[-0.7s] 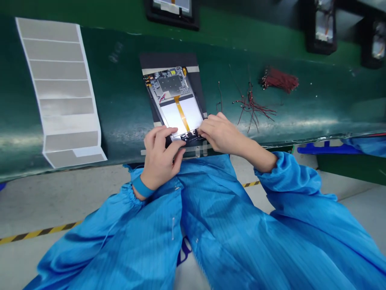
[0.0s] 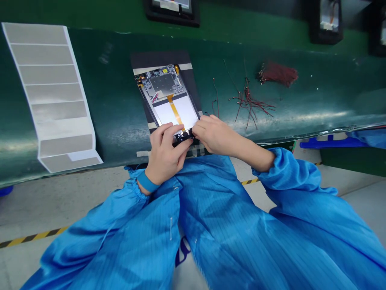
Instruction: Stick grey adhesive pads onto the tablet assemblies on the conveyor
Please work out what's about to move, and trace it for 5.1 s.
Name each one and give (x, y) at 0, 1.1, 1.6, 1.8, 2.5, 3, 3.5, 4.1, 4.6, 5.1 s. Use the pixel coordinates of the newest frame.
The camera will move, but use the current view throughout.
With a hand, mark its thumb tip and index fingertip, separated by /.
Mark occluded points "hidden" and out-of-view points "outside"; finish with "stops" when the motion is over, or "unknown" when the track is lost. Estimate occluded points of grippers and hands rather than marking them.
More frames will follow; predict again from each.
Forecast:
backing strip of grey adhesive pads: (52, 97) (52, 97) (52, 97) (52, 97) (57, 123) (83, 118) (77, 117) (89, 117) (66, 119) (80, 118)
single grey adhesive pad: (58, 164) (58, 164) (58, 164) (61, 164) (72, 163) (74, 158) (57, 160) (86, 161) (67, 157) (75, 161)
left hand: (185, 148)/(192, 141) (185, 149)/(195, 141) (181, 149)/(191, 143) (117, 156)/(98, 139) (72, 173)/(65, 156) (76, 158)/(87, 158) (72, 160)/(85, 163) (79, 160)/(92, 152) (75, 157)/(95, 165) (67, 158)/(88, 158)
right hand: (198, 135)/(195, 135) (208, 121)/(205, 125) (226, 96)/(223, 94) (230, 88)/(226, 84) (87, 159)/(82, 160) (87, 150)/(90, 149) (83, 153)/(83, 150) (94, 146)/(80, 149) (85, 145)/(85, 145) (97, 160)/(74, 156)

